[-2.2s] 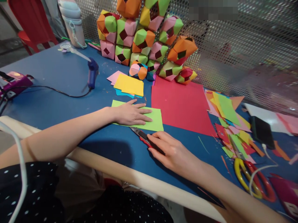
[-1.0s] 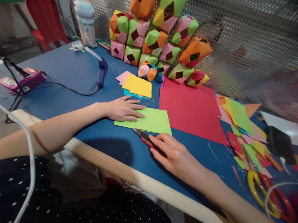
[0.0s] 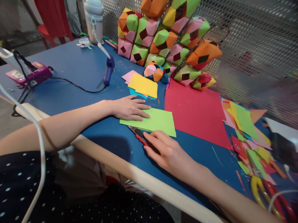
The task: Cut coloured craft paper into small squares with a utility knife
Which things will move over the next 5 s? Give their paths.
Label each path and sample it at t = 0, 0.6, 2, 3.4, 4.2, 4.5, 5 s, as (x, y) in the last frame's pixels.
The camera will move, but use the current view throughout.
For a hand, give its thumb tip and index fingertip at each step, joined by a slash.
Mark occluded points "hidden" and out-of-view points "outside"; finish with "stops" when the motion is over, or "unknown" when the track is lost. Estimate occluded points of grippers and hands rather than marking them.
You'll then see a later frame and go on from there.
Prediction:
red and black utility knife: (143, 138) (137, 138) (201, 131) hidden hidden (219, 144) (219, 144)
light green paper, folded: (150, 121) (150, 121) (140, 121) (136, 86) (124, 69) (135, 89) (145, 112)
light green paper strip: hidden hidden hidden (153, 104) (158, 101) (177, 99) (191, 100)
left hand: (142, 121)/(150, 119) (142, 122)/(150, 121) (138, 107)/(149, 99) (133, 85)/(135, 79) (125, 73)/(124, 66) (133, 85)/(132, 79) (147, 103)/(150, 90)
right hand: (147, 147)/(142, 135) (142, 145)/(135, 134) (191, 137)/(189, 128) (151, 104)/(159, 93) (164, 95)/(158, 99) (186, 93)/(180, 95) (174, 109)/(168, 110)

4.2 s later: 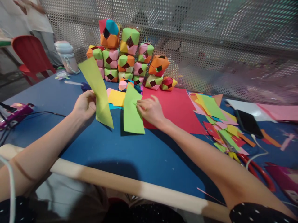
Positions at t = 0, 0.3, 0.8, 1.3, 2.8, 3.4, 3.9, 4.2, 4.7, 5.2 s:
light green paper, folded: (99, 93) (113, 105) (129, 123) (135, 128) (128, 130) stops
light green paper strip: (133, 111) (149, 106) (155, 107) stops
left hand: (98, 97)/(95, 92) (108, 104)/(105, 100) (122, 116)/(122, 105) (127, 126)/(130, 120) (124, 115)/(123, 113) (119, 114)/(122, 112) (119, 139)/(120, 141) (116, 141)/(118, 144) (125, 155)/(124, 149) (131, 161)/(129, 148)
right hand: (137, 106)/(134, 109) (155, 99)/(152, 101) (145, 116)/(142, 117) (153, 111)/(148, 115) (138, 141)/(135, 140) (138, 142)/(135, 142) (140, 143)/(135, 141) (144, 142)/(137, 142) stops

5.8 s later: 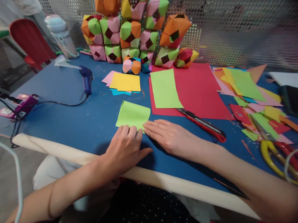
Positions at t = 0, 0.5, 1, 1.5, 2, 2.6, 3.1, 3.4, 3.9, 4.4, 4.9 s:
left hand: (150, 149)/(139, 135) (148, 146)/(139, 136) (147, 144)/(138, 137) (150, 148)/(140, 135) (149, 150)/(139, 135) (150, 149)/(140, 135) (149, 150)/(139, 135) (150, 150)/(139, 133) (148, 149)/(139, 132) (145, 145)/(139, 132) (133, 117)/(135, 109)
right hand: (153, 136)/(143, 131) (156, 130)/(145, 128) (155, 130)/(145, 126) (150, 131)/(138, 125) (129, 132)/(117, 120) (131, 125)/(127, 107) (122, 120)/(114, 110) (123, 113)/(116, 104) (129, 123)/(122, 106) (135, 123)/(130, 107) (134, 125)/(130, 109)

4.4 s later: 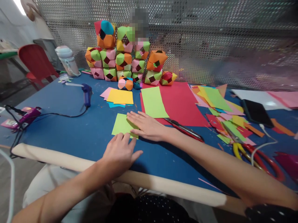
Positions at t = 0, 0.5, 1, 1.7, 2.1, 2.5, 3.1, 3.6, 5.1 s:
red and black utility knife: (185, 130) (185, 130) (185, 130) (185, 130) (185, 130) (185, 130) (185, 130) (187, 127) (166, 128)
light green paper, folded: (124, 125) (127, 125) (128, 125) (128, 128) (134, 127) (142, 124) (144, 120) (139, 118) (130, 124)
left hand: (140, 151)/(134, 140) (128, 127)/(130, 119) (129, 126)/(122, 118) (124, 122)/(126, 114) (128, 125)/(133, 116) (134, 120)/(133, 110) (141, 122)/(131, 103) (135, 122)/(132, 105) (131, 121)/(126, 113)
right hand: (130, 132)/(126, 118) (129, 133)/(126, 120) (132, 127)/(138, 121) (131, 119)/(134, 120) (137, 125)/(142, 120) (147, 124)/(153, 125) (151, 119)/(154, 127) (189, 129)/(190, 124) (173, 133)/(166, 127)

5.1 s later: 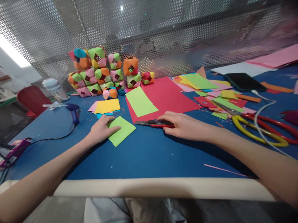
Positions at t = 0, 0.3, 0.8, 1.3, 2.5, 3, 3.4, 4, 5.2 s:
red and black utility knife: (156, 124) (159, 125) (157, 125) (157, 126) (161, 126) (160, 127) (161, 127) (161, 129) (161, 131)
light green paper, folded: (121, 130) (122, 132) (124, 130) (126, 132) (127, 132) (127, 133) (128, 133) (127, 133) hidden
left hand: (120, 127)/(116, 120) (121, 130)/(119, 124) (127, 138)/(122, 121) (128, 141)/(124, 122) (124, 134)/(125, 131) (125, 136)/(128, 130) stops
right hand: (164, 127)/(156, 123) (164, 127)/(157, 123) (164, 127)/(157, 122) (163, 128)/(156, 123) (167, 127)/(158, 125) (166, 128)/(157, 126) (167, 129)/(157, 127) (166, 131)/(157, 130) (164, 134)/(155, 132)

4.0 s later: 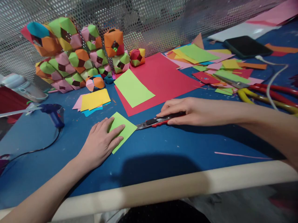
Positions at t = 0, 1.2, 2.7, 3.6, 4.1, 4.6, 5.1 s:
red and black utility knife: (160, 121) (160, 123) (156, 132) (149, 137) (145, 141) (143, 144) (141, 148)
right hand: (167, 123)/(156, 122) (166, 127)/(153, 125) (162, 135)/(152, 133) (158, 141)/(147, 137) (155, 146)/(144, 142) (154, 148)/(142, 145) (152, 152)/(140, 149)

